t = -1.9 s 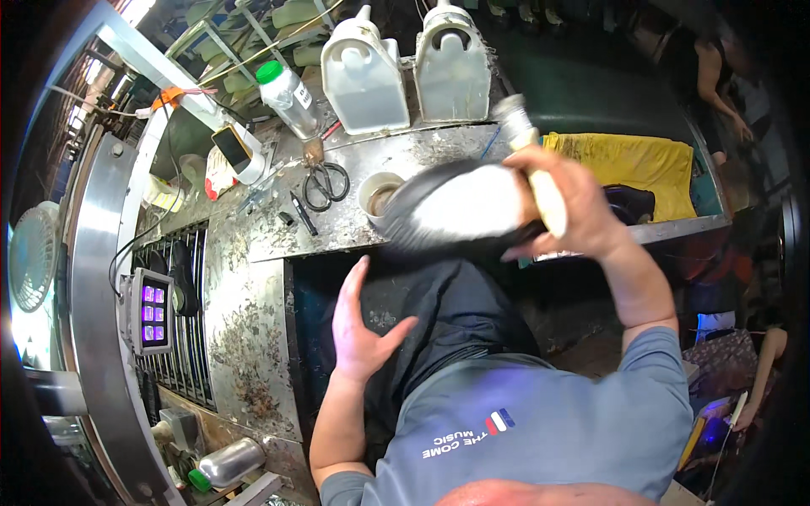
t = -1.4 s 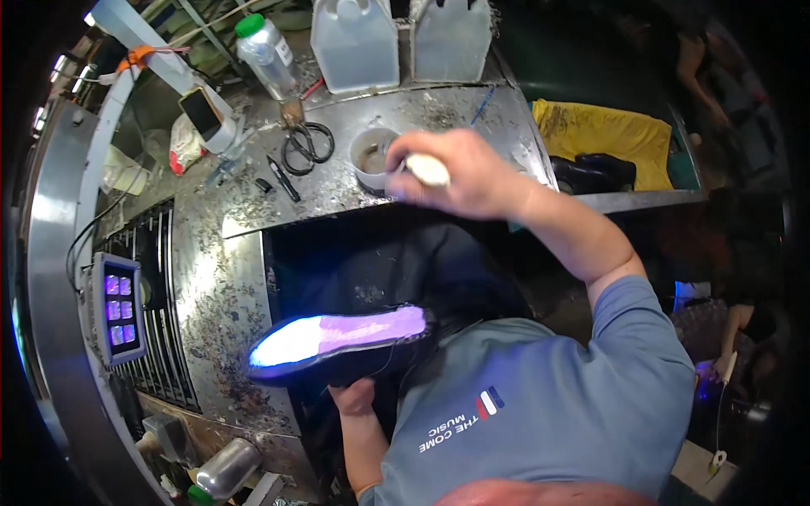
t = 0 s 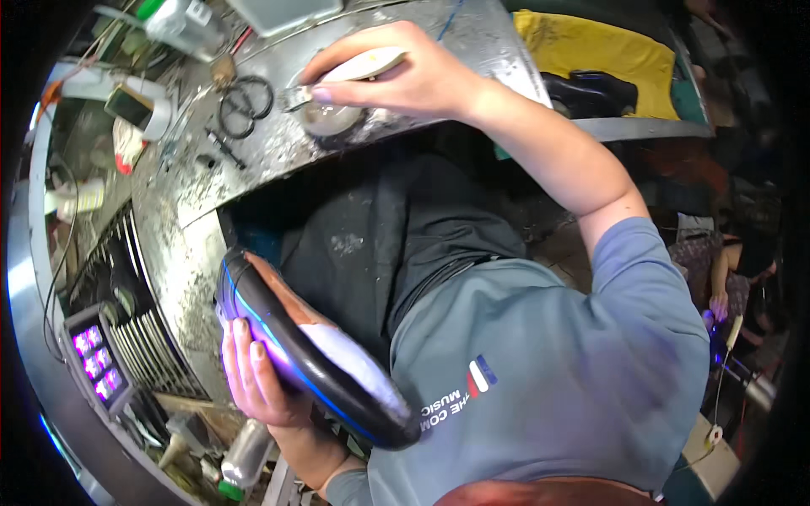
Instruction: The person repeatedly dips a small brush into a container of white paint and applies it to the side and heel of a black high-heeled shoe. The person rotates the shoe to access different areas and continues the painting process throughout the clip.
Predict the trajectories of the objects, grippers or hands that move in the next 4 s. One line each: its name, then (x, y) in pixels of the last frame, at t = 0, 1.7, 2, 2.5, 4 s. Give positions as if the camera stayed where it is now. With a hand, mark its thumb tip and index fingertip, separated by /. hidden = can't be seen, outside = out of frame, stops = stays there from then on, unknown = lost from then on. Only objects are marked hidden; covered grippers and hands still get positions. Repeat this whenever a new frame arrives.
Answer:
small brush with cream handle: (347, 72) (405, 296) (424, 316) (428, 348) (334, 294)
black leather shoe: (316, 350) (287, 342) (284, 340) (257, 334) (306, 350)
left hand: (293, 350)/(251, 339) (278, 348)/(233, 319) (280, 353)/(231, 321) (315, 351)/(267, 328) (268, 367)/(286, 320)
right hand: (319, 101)/(311, 82) (338, 337)/(335, 326) (348, 341)/(348, 329) (347, 349)/(343, 327) (311, 342)/(299, 318)

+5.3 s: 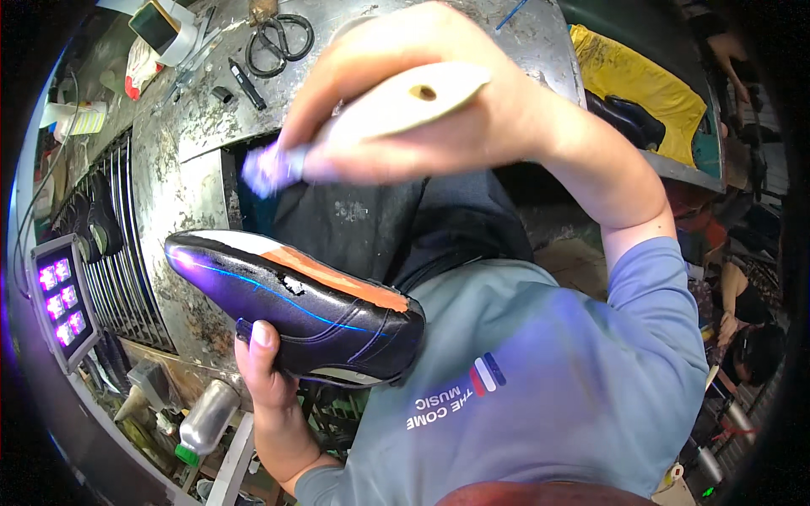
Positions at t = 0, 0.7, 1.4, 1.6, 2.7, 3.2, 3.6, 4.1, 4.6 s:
small brush with cream handle: (367, 124) (375, 278) (389, 316) (397, 317) (545, 383) (381, 34) (390, 34) (379, 260) (325, 285)
black leather shoe: (301, 310) (279, 309) (271, 301) (271, 303) (270, 313) (294, 288) (284, 288) (275, 348) (269, 355)
left hand: (253, 326)/(271, 278) (256, 322)/(266, 281) (247, 318)/(259, 287) (238, 320)/(254, 290) (247, 299)/(275, 258) (300, 291)/(348, 250) (313, 285)/(347, 241) (312, 283)/(342, 246) (322, 286)/(347, 251)
right hand: (321, 182)/(299, 143) (356, 306)/(343, 279) (379, 322)/(346, 311) (386, 319)/(356, 306) (375, 310)/(348, 283) (372, 46)/(372, 36) (374, 42)/(374, 30) (331, 306)/(297, 270) (325, 313)/(285, 280)

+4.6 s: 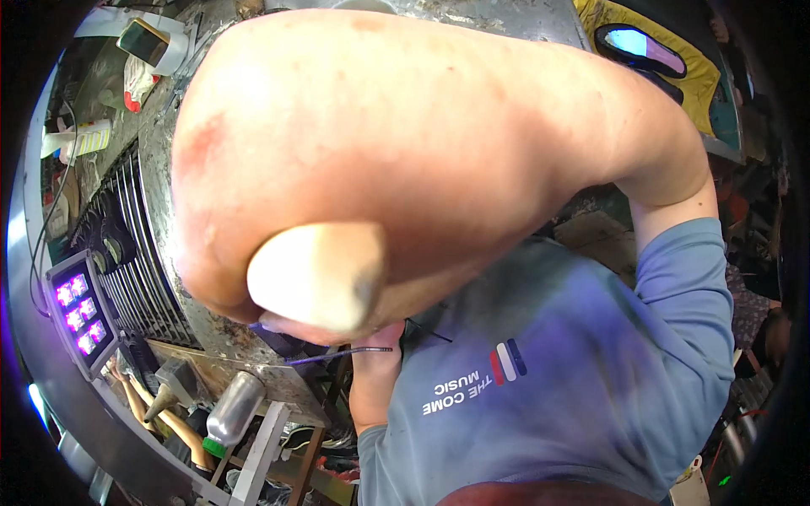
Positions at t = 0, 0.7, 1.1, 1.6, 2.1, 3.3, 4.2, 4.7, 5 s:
small brush with cream handle: (314, 278) (353, 263) (363, 256) (344, 220) (372, 139) (400, 46) (658, 41) (685, 41) (694, 17)
black leather shoe: (285, 344) (292, 366) (295, 355) (320, 339) (312, 323) (136, 224) (122, 223) stops
black leather shoe: (640, 51) (640, 51) (640, 51) (640, 51) (640, 51) (640, 51) (638, 55) (658, 29) (649, 16)
left hand: (335, 273)/(358, 236) (354, 267)/(376, 253) (352, 272)/(371, 268) (346, 299)/(359, 274) (335, 313)/(359, 281) (126, 226)/(116, 234) (249, 278)/(230, 270) (306, 264)/(283, 250) (396, 212)/(340, 154)
right hand: (314, 307)/(274, 275) (346, 338)/(296, 312) (342, 330)/(315, 310) (344, 289)/(319, 264) (368, 208)/(348, 188) (399, 69)/(382, 51) (641, 66)/(638, 27) (655, 46)/(682, 26) unknown

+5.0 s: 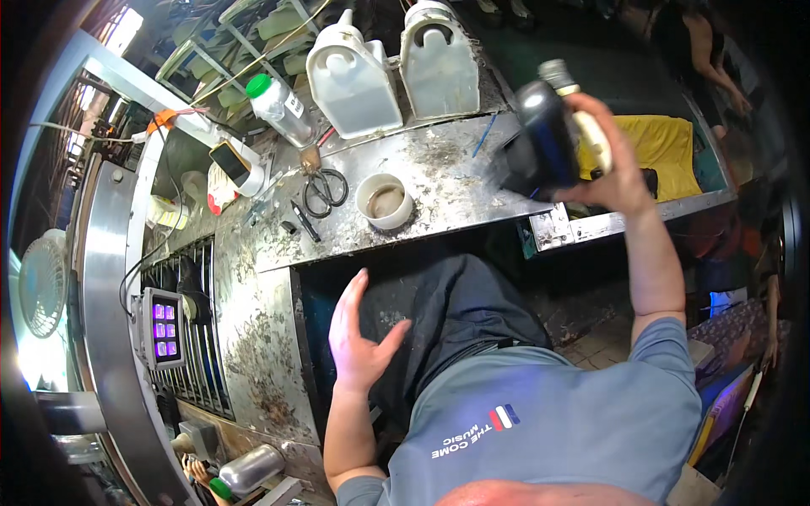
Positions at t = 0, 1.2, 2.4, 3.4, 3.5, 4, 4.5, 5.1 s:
small brush with cream handle: (580, 116) (377, 175) (370, 289) (409, 319) (415, 322) (418, 329) (391, 331) (364, 332)
black leather shoe: (542, 145) (343, 381) (348, 382) (334, 374) (329, 373) (325, 372) (309, 359) (331, 370)
left hand: (402, 322)/(366, 282) (379, 409)/(348, 373) (321, 385)/(317, 373) (310, 376)/(292, 345) (309, 378)/(288, 345) (340, 385)/(295, 350) (369, 399)/(338, 368) (349, 398)/(345, 365)
right hand: (554, 196)/(566, 102) (364, 189)/(365, 177) (353, 330)/(345, 315) (368, 346)/(366, 336) (369, 350)/(367, 340) (389, 346)/(385, 330) (354, 339)/(351, 320) (335, 342)/(337, 324)

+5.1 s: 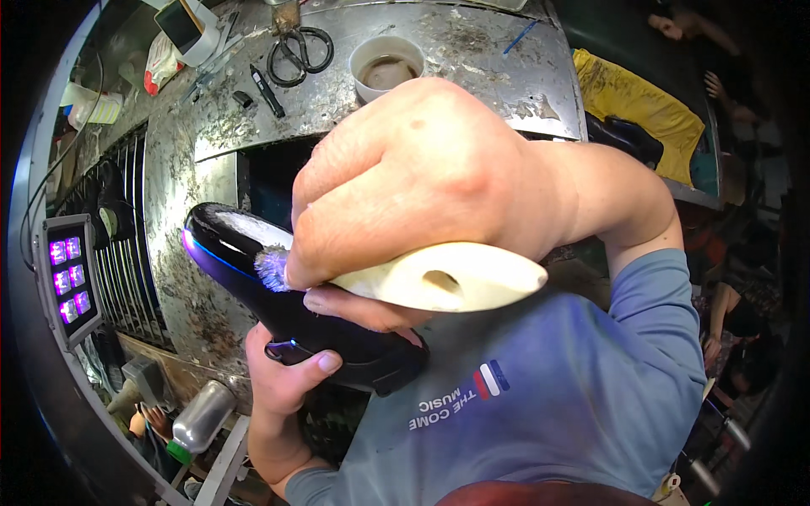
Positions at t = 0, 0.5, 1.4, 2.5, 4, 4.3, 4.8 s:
small brush with cream handle: (405, 278) (405, 282) (414, 39) (406, 273) (521, 342) (542, 362) (403, 43)
black leather shoe: (301, 310) (313, 317) (317, 312) (305, 302) (284, 298) (282, 292) (308, 295)
left hand: (335, 356)/(317, 297) (288, 340)/(303, 280) (255, 324)/(282, 287) (290, 312)/(290, 270) (239, 304)/(273, 268) (254, 299)/(283, 270) (304, 290)/(350, 261)
right hand: (344, 296)/(350, 260) (359, 313)/(358, 286) (391, 51)/(390, 32) (382, 298)/(377, 273) (462, 334)/(444, 298) (467, 338)/(446, 308) (389, 58)/(386, 45)

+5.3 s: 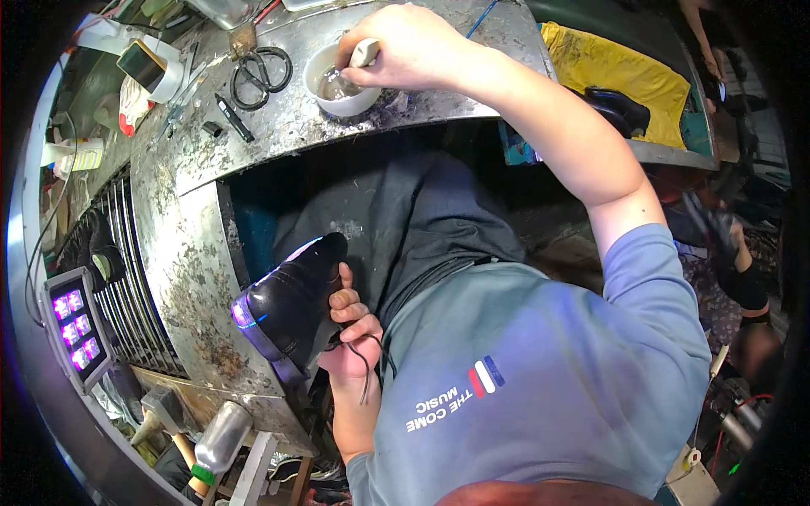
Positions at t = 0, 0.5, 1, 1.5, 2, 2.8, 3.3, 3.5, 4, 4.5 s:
small brush with cream handle: (358, 58) (357, 272) (317, 317) (318, 293) (350, 284) (362, 273) (358, 236) (359, 220) (376, 148) (391, 131)
black leather shoe: (291, 307) (287, 357) (285, 363) (287, 380) (289, 379) (291, 365) (299, 356) (305, 346) (283, 351) (142, 311)
left hand: (318, 304)/(343, 265) (310, 311)/(342, 274) (321, 313)/(347, 275) (342, 314)/(362, 274) (348, 302)/(366, 283) (341, 307)/(346, 294) (342, 325)/(353, 300) (340, 330)/(352, 302) (245, 353)/(261, 317) (142, 310)/(137, 312)
right hand: (348, 59)/(354, 53) (303, 309)/(280, 286) (317, 327)/(295, 296) (311, 336)/(286, 304) (337, 349)/(291, 336) (347, 333)/(315, 322) (355, 304)/(334, 293) (364, 269)/(340, 261) (376, 180)/(342, 159) (399, 156)/(369, 134)

